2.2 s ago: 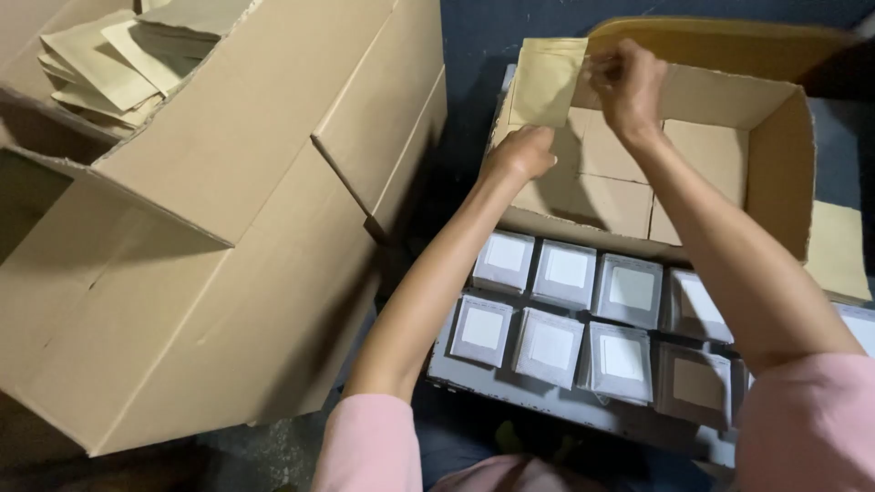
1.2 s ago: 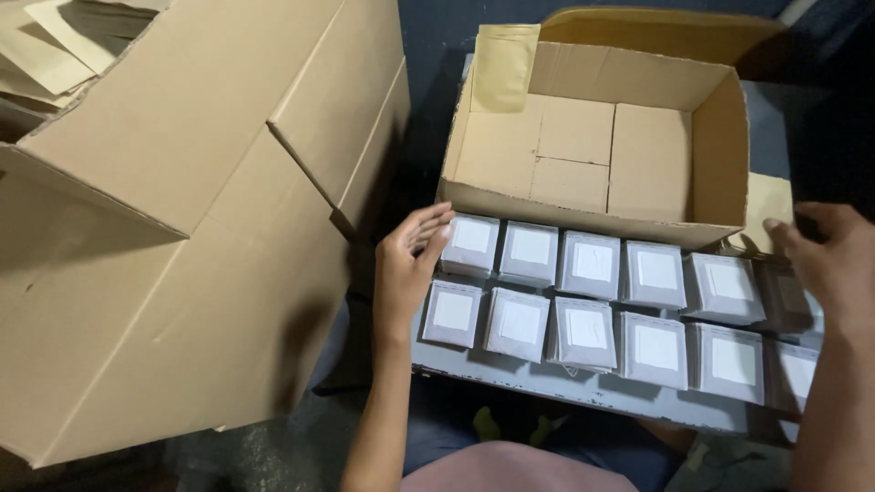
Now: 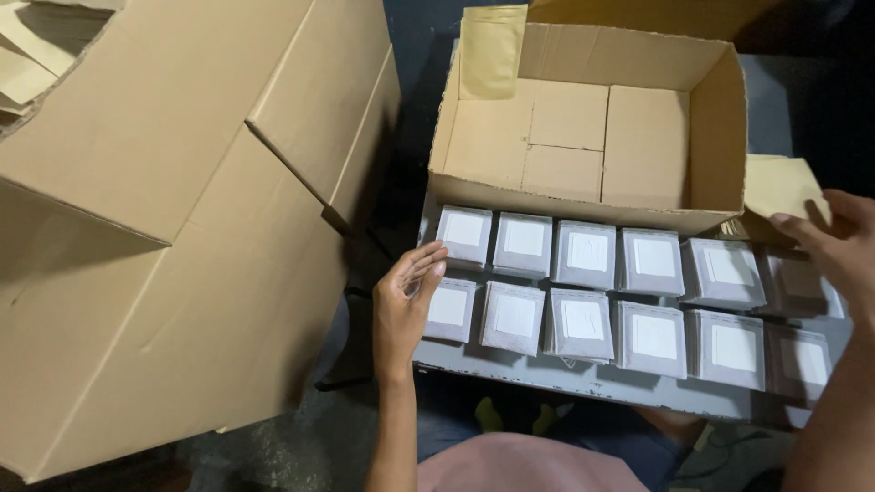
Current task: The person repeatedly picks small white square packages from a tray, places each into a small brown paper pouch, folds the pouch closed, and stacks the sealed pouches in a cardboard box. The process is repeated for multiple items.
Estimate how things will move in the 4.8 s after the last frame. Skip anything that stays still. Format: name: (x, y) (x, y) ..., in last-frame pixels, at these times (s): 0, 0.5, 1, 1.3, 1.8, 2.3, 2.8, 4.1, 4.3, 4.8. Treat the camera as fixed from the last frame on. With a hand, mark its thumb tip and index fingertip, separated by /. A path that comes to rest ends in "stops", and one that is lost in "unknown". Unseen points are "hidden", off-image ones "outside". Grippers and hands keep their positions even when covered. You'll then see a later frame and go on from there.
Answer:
brown paper pouch: (783, 189) (786, 210) (551, 270) (547, 278) (537, 281) (532, 282) (521, 287) (530, 329) (534, 340) (525, 368)
left hand: (440, 263)/(441, 242) (520, 289)/(514, 258) (530, 284)/(537, 309) (509, 281)/(509, 312) (507, 284)/(512, 298) (506, 307)/(496, 305) (477, 291)/(477, 306) (476, 319)/(476, 318) (480, 330)/(481, 325) (470, 333)/(479, 331)
right hand: (775, 216)/(828, 193) (798, 291)/(806, 232) (583, 342)/(614, 254) (582, 311)/(602, 278) (590, 309)/(596, 294) (586, 292)/(604, 265) (578, 308)/(596, 269) (580, 337)/(579, 334) (583, 364)/(569, 339) (574, 406)/(553, 347)

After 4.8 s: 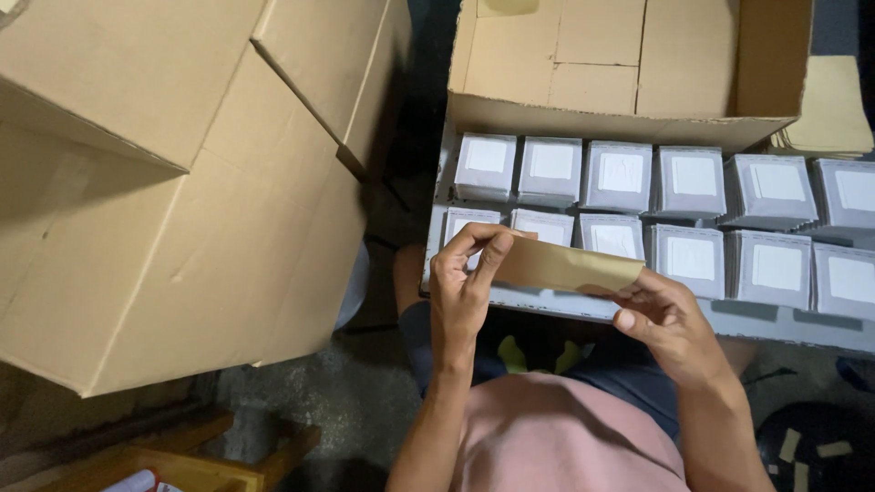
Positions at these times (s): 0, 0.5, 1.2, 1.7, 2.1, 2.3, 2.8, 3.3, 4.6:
brown paper pouch: (569, 268) (598, 249) (568, 254) (484, 226) (431, 215) (407, 214) (355, 223) (360, 226) (433, 214)
white square packet: (468, 225) (468, 225) (468, 225) (468, 225) (468, 225) (468, 225) (468, 225) (454, 229) (522, 232)
left hand: (507, 237)/(515, 240) (522, 248)/(522, 244) (497, 227)/(504, 225) (486, 255)/(441, 172) (441, 230)/(395, 173) (414, 225)/(370, 180) (354, 228)/(321, 195) (353, 233)/(327, 196) (424, 213)/(401, 191)
right hand: (616, 313)/(591, 260) (678, 313)/(637, 246) (621, 328)/(595, 254) (488, 336)/(497, 244) (463, 313)/(468, 237) (480, 287)/(473, 228) (451, 265)/(434, 238) (449, 256)/(446, 254) (519, 238)/(530, 233)

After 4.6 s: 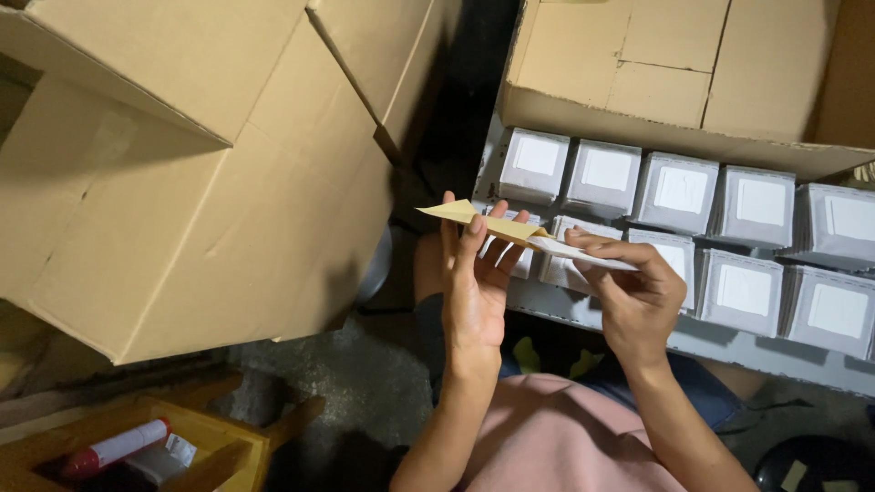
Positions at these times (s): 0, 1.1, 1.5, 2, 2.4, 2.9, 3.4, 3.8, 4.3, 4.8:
brown paper pouch: (484, 221) (517, 228) (523, 226) (532, 225) (601, 230) (641, 225) (551, 208) (562, 215) (614, 252) (716, 65)
left hand: (479, 221)/(450, 191) (535, 233)/(462, 192) (542, 232)/(466, 194) (533, 231)/(483, 195) (541, 244)/(548, 204) (575, 256)/(565, 237) (516, 217)/(523, 216) (520, 220)/(526, 221) (576, 233)/(565, 218) (602, 91)/(585, 51)
right hand: (575, 258)/(590, 255) (587, 257)/(591, 251) (585, 259)/(593, 241) (583, 268)/(612, 235) (624, 243)/(636, 238) (667, 211)/(663, 194) (586, 258)/(585, 257) (591, 265)/(588, 269) (636, 232)/(646, 250) (731, 65)/(768, 38)

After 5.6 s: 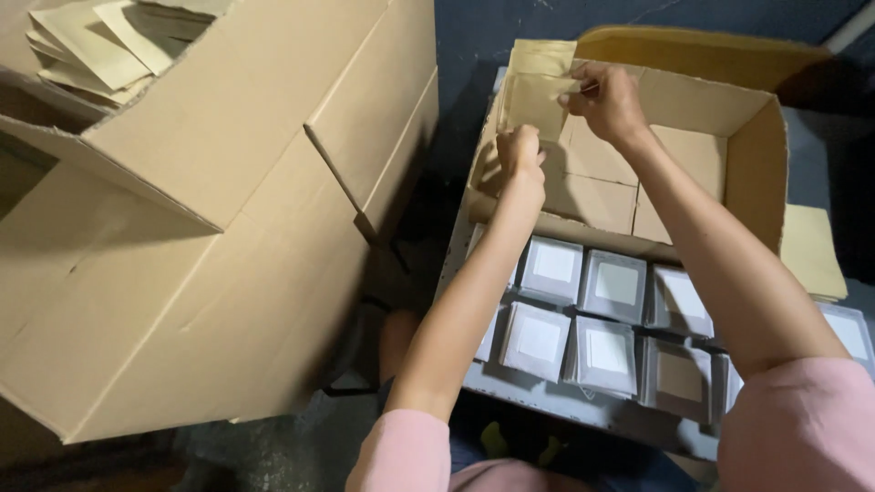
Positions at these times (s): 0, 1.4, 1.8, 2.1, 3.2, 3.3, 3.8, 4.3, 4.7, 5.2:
brown paper pouch: (537, 107) (532, 81) (556, 102) stops
brown paper pouch: (811, 250) (811, 250) (811, 250) (811, 250) (833, 240) (852, 234) (716, 288) (609, 324) (598, 325) (593, 330)
left hand: (532, 132)/(527, 126) (534, 116)/(533, 112) (540, 119)/(542, 107) (534, 133)/(540, 119) (509, 298)/(508, 278) (514, 301)/(511, 278) (626, 340)/(608, 312) (574, 325)/(567, 346) (550, 322)/(541, 349) (546, 320)/(538, 348)
right hand: (559, 97)/(568, 83) (559, 82)/(572, 66) (611, 73)/(613, 50) (730, 114)/(759, 82) (847, 275)/outside (864, 279)/(864, 285) (675, 338)/(688, 317) (651, 326)/(652, 324) (647, 332)/(644, 328) (648, 324)/(641, 317)

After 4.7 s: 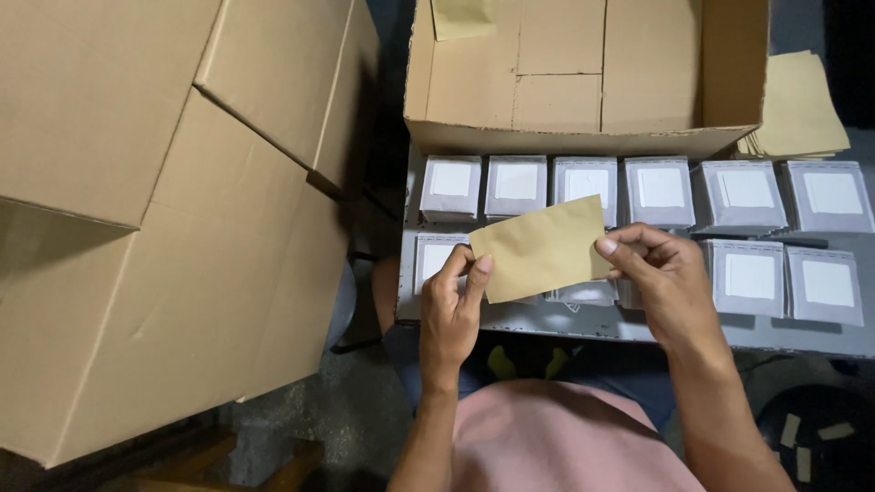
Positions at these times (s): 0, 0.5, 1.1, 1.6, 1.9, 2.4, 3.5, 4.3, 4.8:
brown paper pouch: (541, 250) (536, 256) (523, 251) (528, 247) (531, 247) (530, 250) (538, 260) (537, 263) (493, 275)
left hand: (486, 259)/(486, 288) (482, 258)/(482, 288) (464, 253)/(470, 266) (467, 247)/(477, 252) (471, 247)/(475, 251) (475, 252)/(482, 253) (479, 264)/(476, 244) (476, 275)/(460, 242) (428, 259)/(435, 256)
right hand: (599, 245)/(597, 241) (600, 237)/(593, 229) (577, 265)/(594, 238) (579, 254)/(588, 240) (584, 251)/(591, 250) (595, 255)/(588, 241) (599, 250)/(573, 246) (614, 250)/(592, 254) (571, 257)/(573, 286)

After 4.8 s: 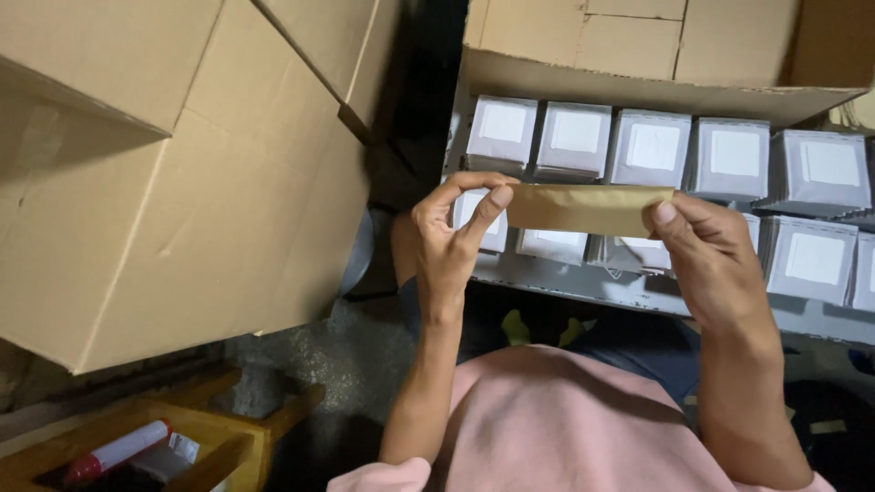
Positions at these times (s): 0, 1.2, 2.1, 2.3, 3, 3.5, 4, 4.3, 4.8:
brown paper pouch: (588, 210) (381, 212) (374, 214) (397, 207) (474, 196) (465, 197) (473, 199) (489, 206) (495, 214)
white square packet: (477, 216) (477, 216) (489, 195) (558, 186) (572, 221) (572, 216) (579, 221) (575, 234) hidden
left hand: (507, 189)/(510, 188) (380, 223)/(342, 185) (362, 228)/(333, 189) (381, 217)/(363, 180) (463, 194)/(441, 169) (471, 201)/(409, 173) (489, 203)/(415, 170) (502, 212)/(429, 179) (511, 217)/(439, 185)
right hand: (660, 205)/(652, 239) (478, 253)/(466, 239) (502, 210)/(503, 195) (598, 189)/(594, 178) (571, 226)/(584, 218) (573, 220)/(574, 217) (580, 223)/(579, 216) (567, 231)/(573, 225) (567, 238)/(565, 227)

